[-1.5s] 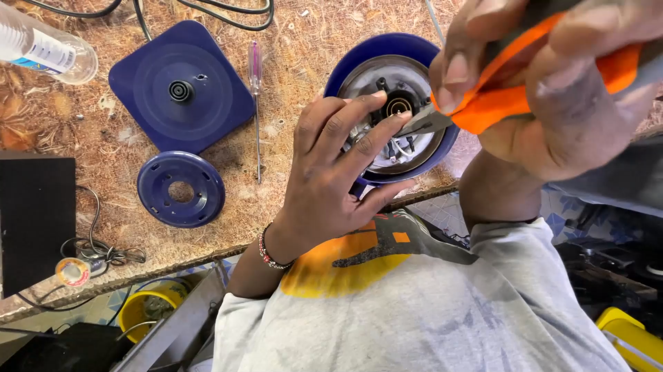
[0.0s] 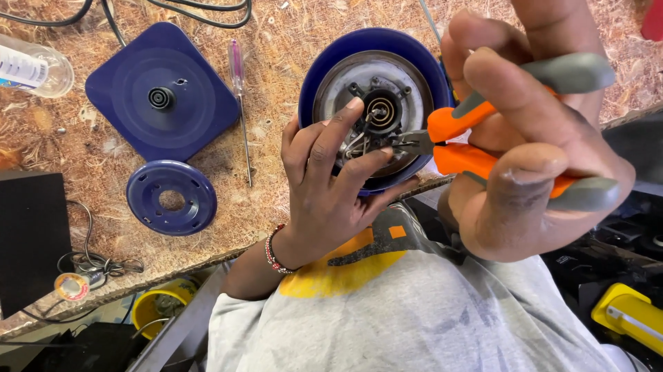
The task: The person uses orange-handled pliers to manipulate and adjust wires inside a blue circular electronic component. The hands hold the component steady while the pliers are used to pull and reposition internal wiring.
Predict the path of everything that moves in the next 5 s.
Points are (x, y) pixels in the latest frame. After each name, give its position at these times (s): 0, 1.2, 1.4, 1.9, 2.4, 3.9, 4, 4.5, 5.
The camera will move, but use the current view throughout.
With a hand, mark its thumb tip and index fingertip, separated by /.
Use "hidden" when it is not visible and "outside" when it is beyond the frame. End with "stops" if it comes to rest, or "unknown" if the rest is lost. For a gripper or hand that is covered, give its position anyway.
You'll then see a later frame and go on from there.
orange-handled pliers: (456, 142) (425, 142) (421, 142) (466, 141) (445, 132) (401, 133) (400, 135) (413, 129) (420, 130)
blue round kettle body with exposed wiring: (377, 110) (374, 114) (374, 114) (375, 119) (360, 110) (364, 102) stops
left hand: (419, 180)/(386, 154) (424, 165)/(380, 130) (424, 159)/(377, 131) (416, 172)/(372, 138) (379, 185)/(364, 148) (385, 180)/(370, 158) (385, 179)/(372, 158) (390, 175)/(374, 154) (391, 174)/(374, 156)

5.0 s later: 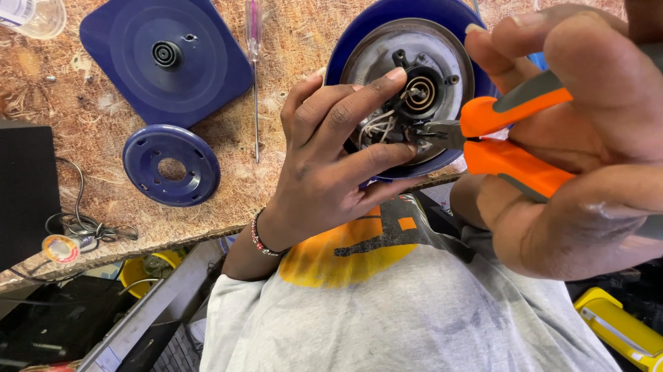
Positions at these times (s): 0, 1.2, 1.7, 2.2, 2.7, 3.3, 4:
orange-handled pliers: (492, 138) (489, 153) (491, 156) (501, 169) (521, 155) (513, 148) (504, 139)
blue round kettle body with exposed wiring: (411, 90) (408, 95) (407, 99) (410, 106) (416, 98) (417, 92) (417, 91)
left hand: (430, 176)/(412, 153) (431, 171)/(378, 137) (436, 169)/(369, 128) (428, 187)/(372, 128) (432, 180)/(410, 140) (433, 172)/(413, 151) (429, 175)/(415, 150)
right hand: (577, 140)/(558, 36) (569, 115)/(560, 98) (521, 141)/(527, 106) (527, 191)/(518, 146) (470, 214)/(498, 137) (536, 217)/outside (633, 184)/(590, 63)

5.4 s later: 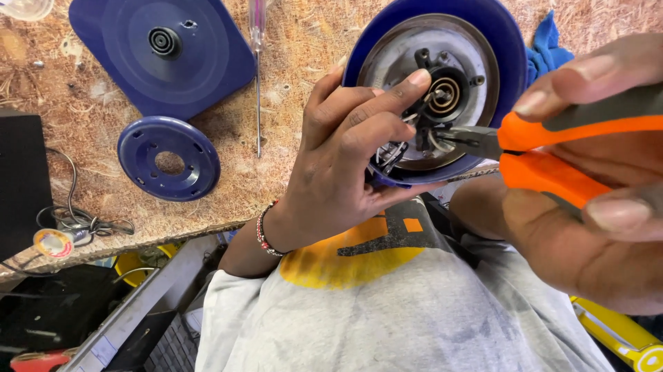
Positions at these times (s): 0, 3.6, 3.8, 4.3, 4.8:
orange-handled pliers: (530, 151) (570, 160) (579, 163) (547, 156) (524, 183)
blue round kettle body with exposed wiring: (434, 91) (447, 85) (445, 85) (445, 90) (445, 85)
left hand: (449, 175)/(404, 131) (456, 174)/(445, 145) (457, 176)/(443, 152) (463, 174)/(452, 147) (460, 170)/(458, 142)
right hand: (606, 174)/(603, 66) outside outside (650, 216)/(615, 126) (530, 174)/(545, 128)

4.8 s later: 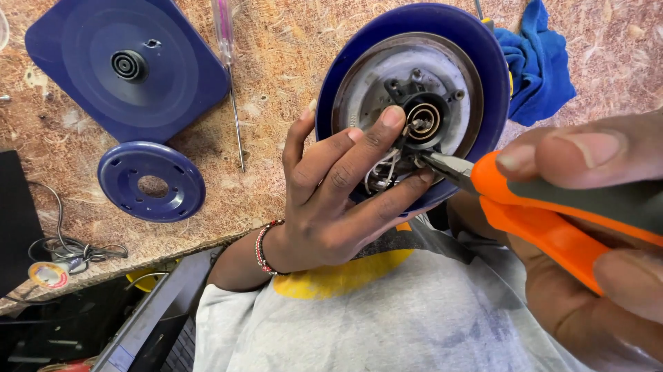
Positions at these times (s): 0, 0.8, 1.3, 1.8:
right hand: (512, 191)/(527, 137) (598, 232)/(578, 125) (562, 217)/(523, 202) unknown

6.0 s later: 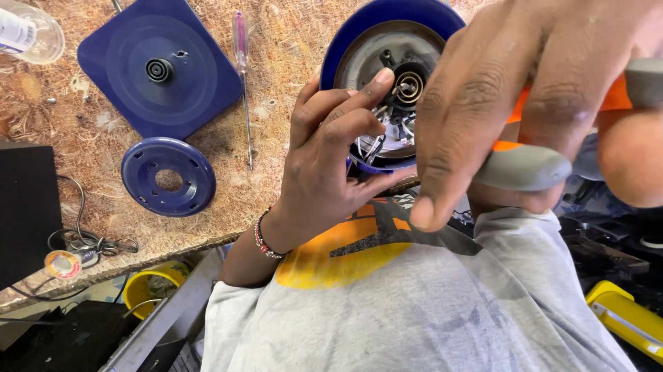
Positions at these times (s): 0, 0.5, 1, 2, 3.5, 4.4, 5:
orange-handled pliers: hidden hidden (476, 135) (561, 160) (486, 129) (556, 122) (520, 143)
blue round kettle body with exposed wiring: (397, 86) (396, 71) (394, 87) (396, 91) (398, 94) (393, 89) (396, 86)
left hand: (420, 166)/(375, 126) (416, 162)/(394, 118) (418, 168)/(410, 142) (420, 171)/(409, 149) (419, 174)/(411, 149) (414, 181)/(404, 150) (424, 171)/(404, 130)

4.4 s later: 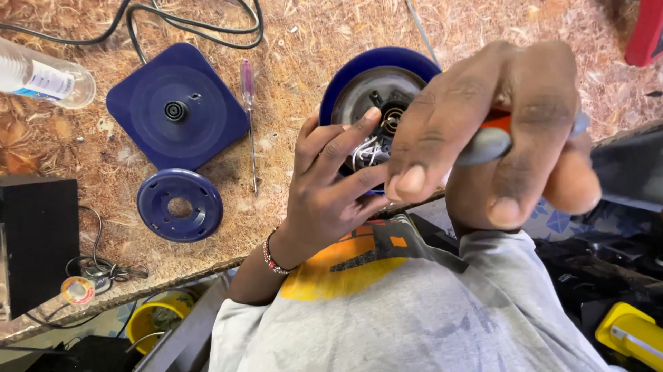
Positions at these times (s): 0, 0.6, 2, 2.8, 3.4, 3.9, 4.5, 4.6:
orange-handled pliers: (492, 134) (464, 150) (448, 141) (497, 127) (470, 136) (458, 145) (450, 143) (475, 139)
left hand: (403, 194)/(394, 168) (413, 186)/(393, 150) (412, 183)/(401, 164) (411, 185)/(404, 164) (413, 186)/(404, 164) (414, 187)/(405, 165) (415, 189)/(406, 166) (413, 189)/(402, 174)
right hand: (586, 195)/(499, 213) (529, 187)/(444, 216) (592, 87)/(540, 13) (559, 119)/(466, 107) (554, 136)/(474, 118) (563, 154)/(485, 126) (552, 153)/(458, 165) (550, 134)/(472, 197)

